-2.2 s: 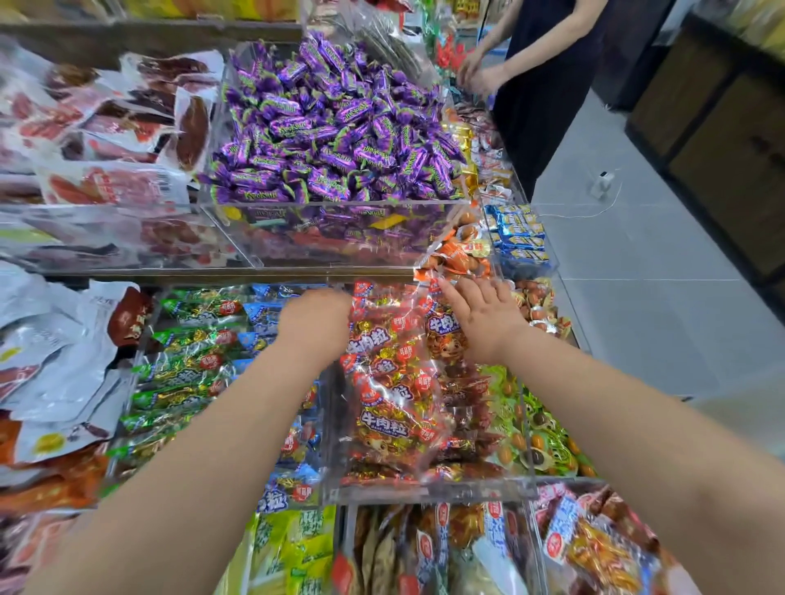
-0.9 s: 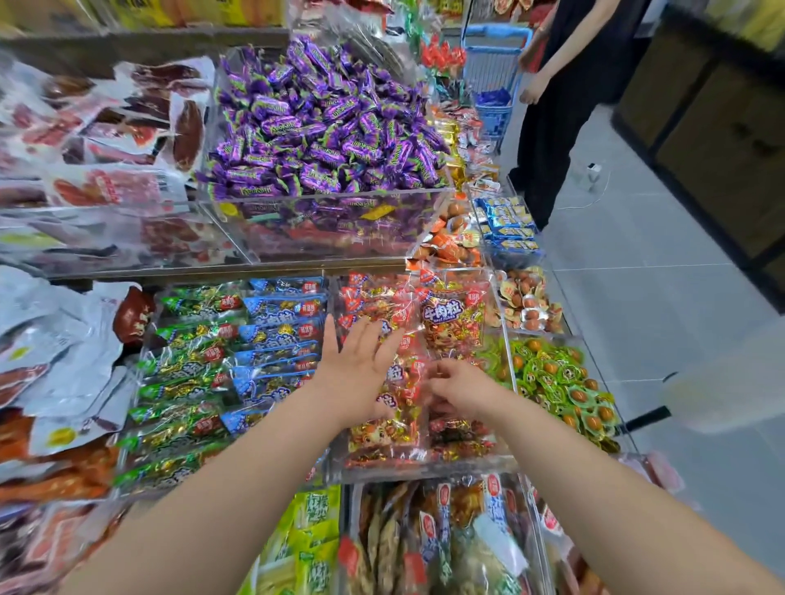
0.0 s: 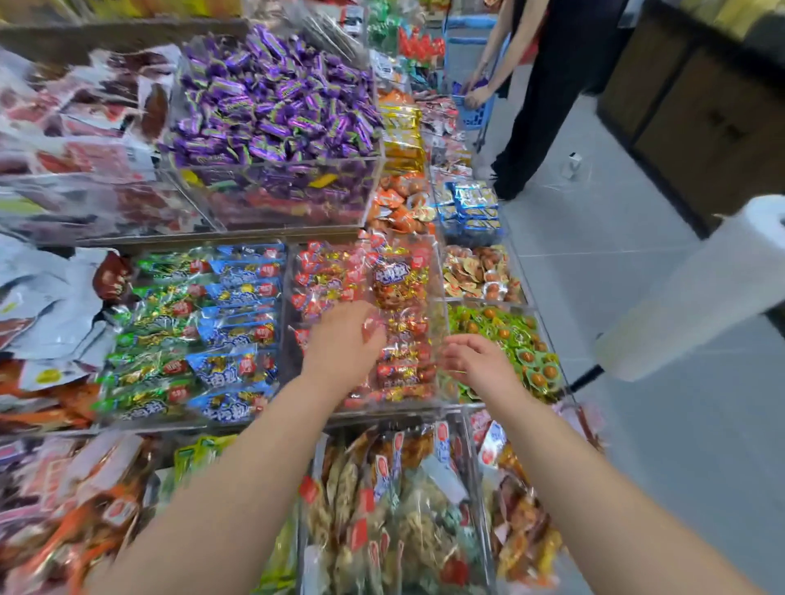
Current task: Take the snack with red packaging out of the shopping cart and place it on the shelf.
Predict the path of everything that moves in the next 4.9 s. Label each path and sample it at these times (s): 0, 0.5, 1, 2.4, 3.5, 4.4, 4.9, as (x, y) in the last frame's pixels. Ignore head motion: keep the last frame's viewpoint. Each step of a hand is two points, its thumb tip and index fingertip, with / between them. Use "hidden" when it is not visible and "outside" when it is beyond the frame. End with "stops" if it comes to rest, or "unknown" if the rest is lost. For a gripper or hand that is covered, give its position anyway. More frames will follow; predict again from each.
left hand: (382, 325)/(377, 314) (396, 586)/outside outside outside outside outside outside
right hand: (451, 350)/(442, 346) outside outside outside outside outside outside

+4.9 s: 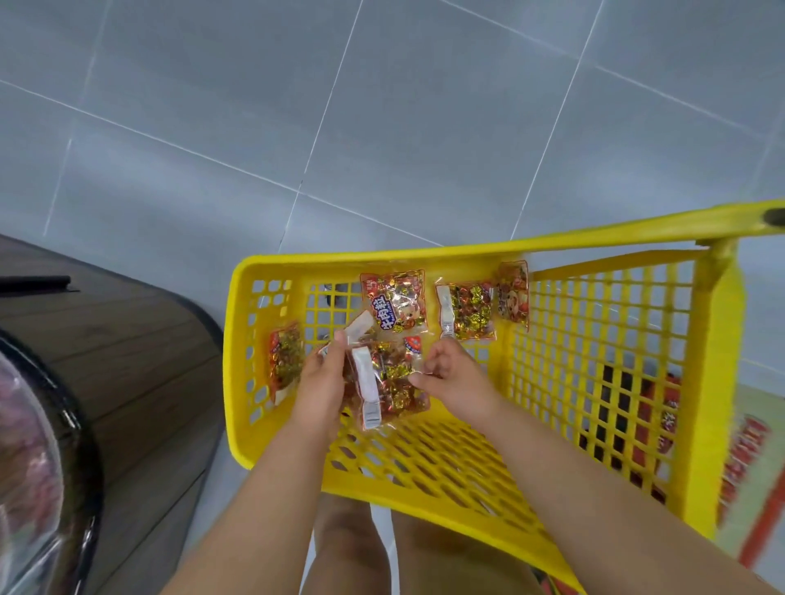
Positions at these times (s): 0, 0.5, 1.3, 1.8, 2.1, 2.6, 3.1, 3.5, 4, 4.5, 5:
red beef snack packet: (350, 356) (343, 353) (330, 364) outside outside outside hidden hidden hidden hidden hidden
red beef snack packet: (389, 383) (368, 383) (360, 382) (105, 594) outside outside hidden hidden hidden hidden hidden
red beef snack packet: (466, 309) (466, 309) (452, 333) (171, 566) outside hidden hidden hidden hidden hidden hidden
left hand: (338, 327)/(345, 340) (357, 350)/(350, 337) (342, 350)/(322, 339) outside/(35, 542) outside outside unknown
right hand: (411, 377)/(428, 362) (463, 324)/(484, 326) (449, 343)/(471, 323) (237, 487)/(237, 463) outside outside unknown

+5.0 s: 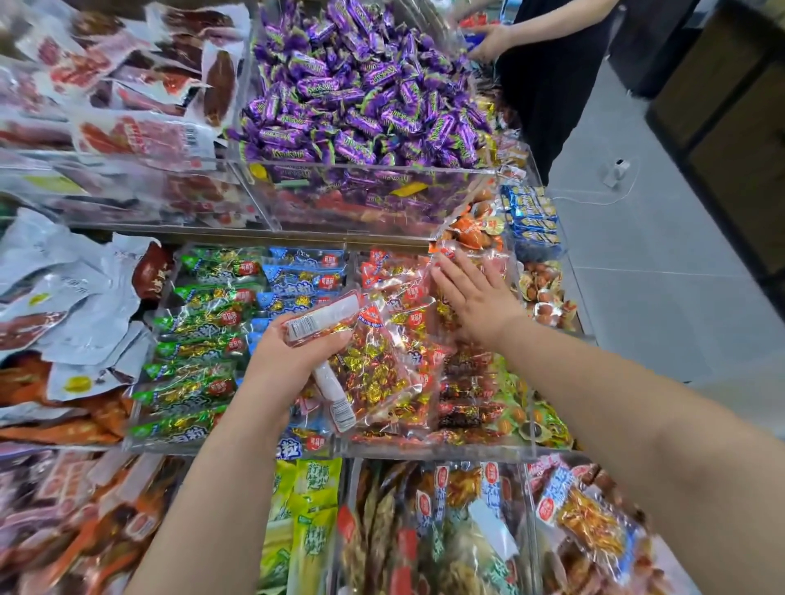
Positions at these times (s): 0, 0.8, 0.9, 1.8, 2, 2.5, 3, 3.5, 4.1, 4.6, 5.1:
red beef snack packet: (343, 343) (363, 338) (367, 337) (381, 364) (384, 366) (393, 378) (402, 354) (462, 332) (469, 328) (469, 337) (472, 325)
red beef snack packet: (372, 378) (391, 375) (396, 369) (508, 295) (514, 291) (476, 302) (465, 310) (468, 300) (472, 288) (472, 288) hidden
red beef snack packet: (466, 297) (477, 324) (477, 324) (477, 324) hidden hidden hidden hidden hidden hidden hidden
left hand: (346, 331)/(324, 319) (375, 334)/(349, 321) (374, 325)/(349, 317) (370, 313)/(328, 311) (371, 320)/(329, 314) (391, 335)/(362, 326) (395, 336)/(381, 323) (451, 322)/(440, 313) (426, 397)/(412, 329) (422, 393)/(410, 320) (418, 394)/(408, 325)
right hand: (456, 321)/(442, 260) (456, 331)/(453, 262) (463, 309)/(462, 253) (514, 317)/(564, 283) (528, 274)/(554, 265) (451, 343)/(443, 308) (464, 337)/(453, 275) (464, 341)/(463, 311) (520, 349)/(517, 319) (474, 363)/(473, 348) (504, 305)/(517, 314)

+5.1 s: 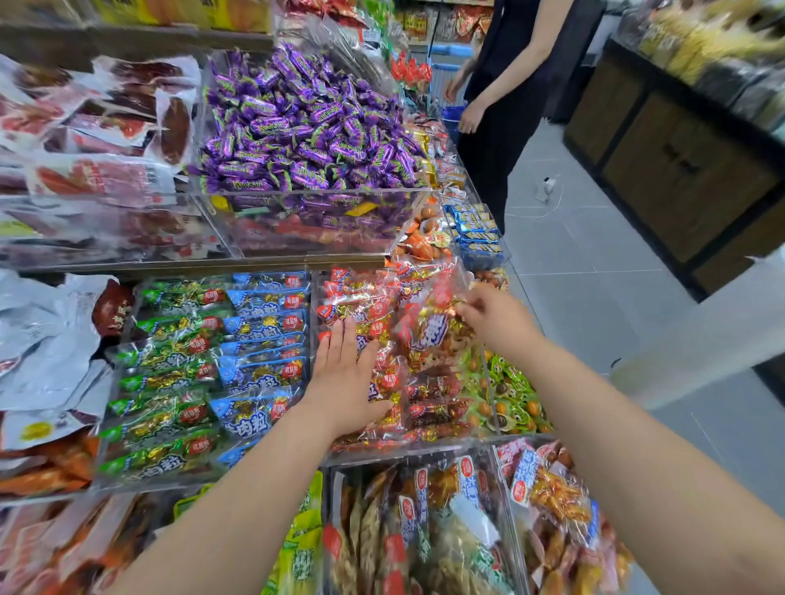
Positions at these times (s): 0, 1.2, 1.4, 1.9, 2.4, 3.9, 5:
left hand: (389, 397)/(373, 333) (401, 401)/(367, 315) (397, 407)/(364, 318) (405, 373)/(386, 334) outside outside outside
right hand: (456, 304)/(468, 310) (412, 371)/(407, 299) (411, 385)/(410, 312) (437, 367)/(434, 329) outside outside outside

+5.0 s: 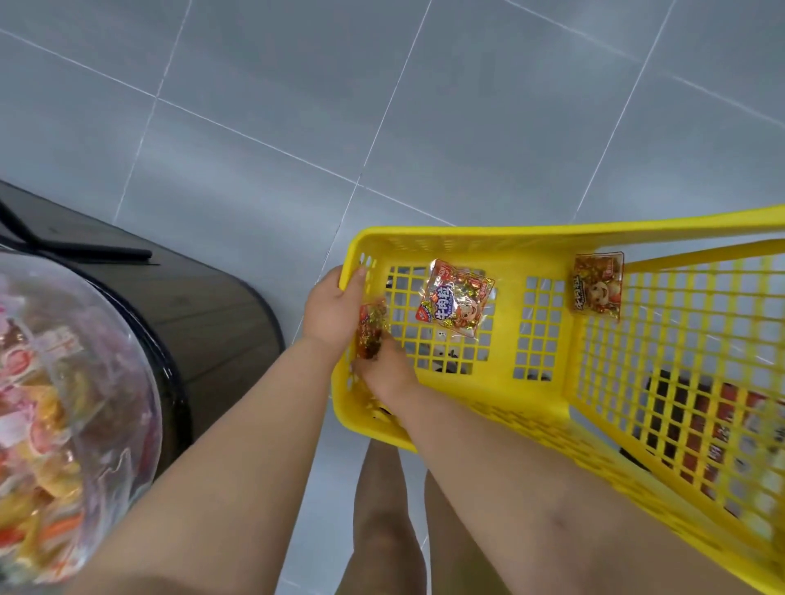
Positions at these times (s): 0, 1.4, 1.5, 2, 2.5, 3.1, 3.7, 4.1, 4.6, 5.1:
red beef snack packet: (370, 329) (405, 318) (396, 317) (430, 319) (457, 304) (437, 317) outside outside outside outside
red beef snack packet: (455, 298) (457, 295) (455, 298) (481, 336) (477, 331) (459, 340) (76, 569) outside outside hidden
red beef snack packet: (596, 285) (596, 285) (596, 285) (596, 285) (596, 278) (548, 294) (287, 338) outside outside hidden
left hand: (361, 263)/(367, 280) (404, 306)/(392, 294) (396, 304)/(380, 290) (430, 290)/(420, 301) (466, 307)/(447, 300) (440, 312)/(423, 313) (16, 546)/(1, 530) outside outside unknown
right hand: (351, 359)/(367, 335) (449, 300)/(485, 308) (450, 298)/(475, 304) (481, 330)/(488, 327) (580, 285)/(625, 272) (575, 292)/(563, 289) (330, 320)/(306, 311) outside outside outside

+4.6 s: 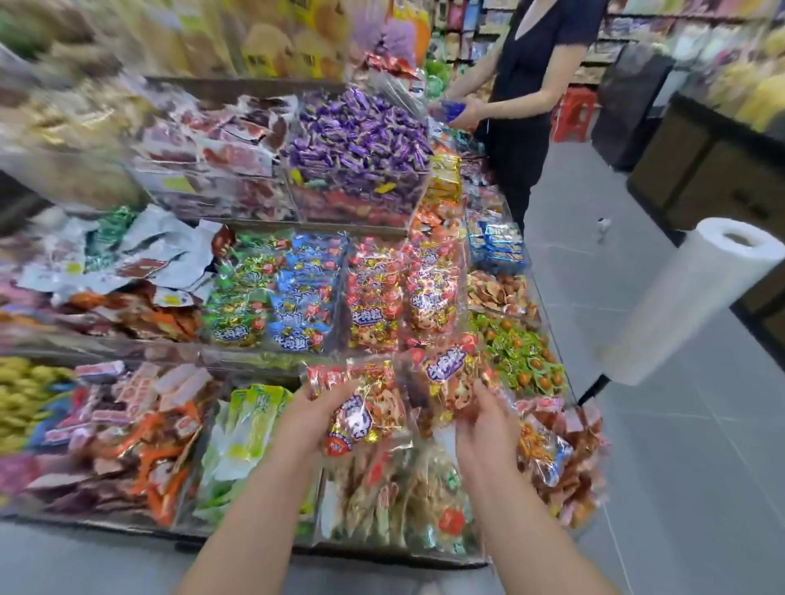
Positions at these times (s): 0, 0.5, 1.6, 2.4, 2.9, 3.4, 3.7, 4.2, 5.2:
red beef snack packet: (346, 393) (349, 324) (345, 287) (364, 297) (365, 309) (371, 314) (377, 324) stops
red beef snack packet: (368, 406) (364, 341) (362, 314) (451, 305) (432, 324) (431, 327) (431, 329) (431, 337) (431, 337)
red beef snack packet: (455, 372) (437, 295) (429, 277) (431, 270) stops
left hand: (357, 384)/(342, 386) (363, 303)/(335, 317) (351, 260)/(330, 285) (359, 260)/(349, 269) (360, 291)/(358, 294) (364, 304)/(370, 298) (367, 314)/(375, 312) (414, 342)/(398, 275) (378, 318)/(385, 312)
right hand: (465, 384)/(476, 387) (447, 309)/(462, 306) (404, 332)/(408, 277) (444, 292)/(461, 273) (426, 338)/(440, 277) (447, 315)/(422, 274) (425, 340)/(425, 286) (424, 330)/(428, 274) (461, 320)/(455, 309)

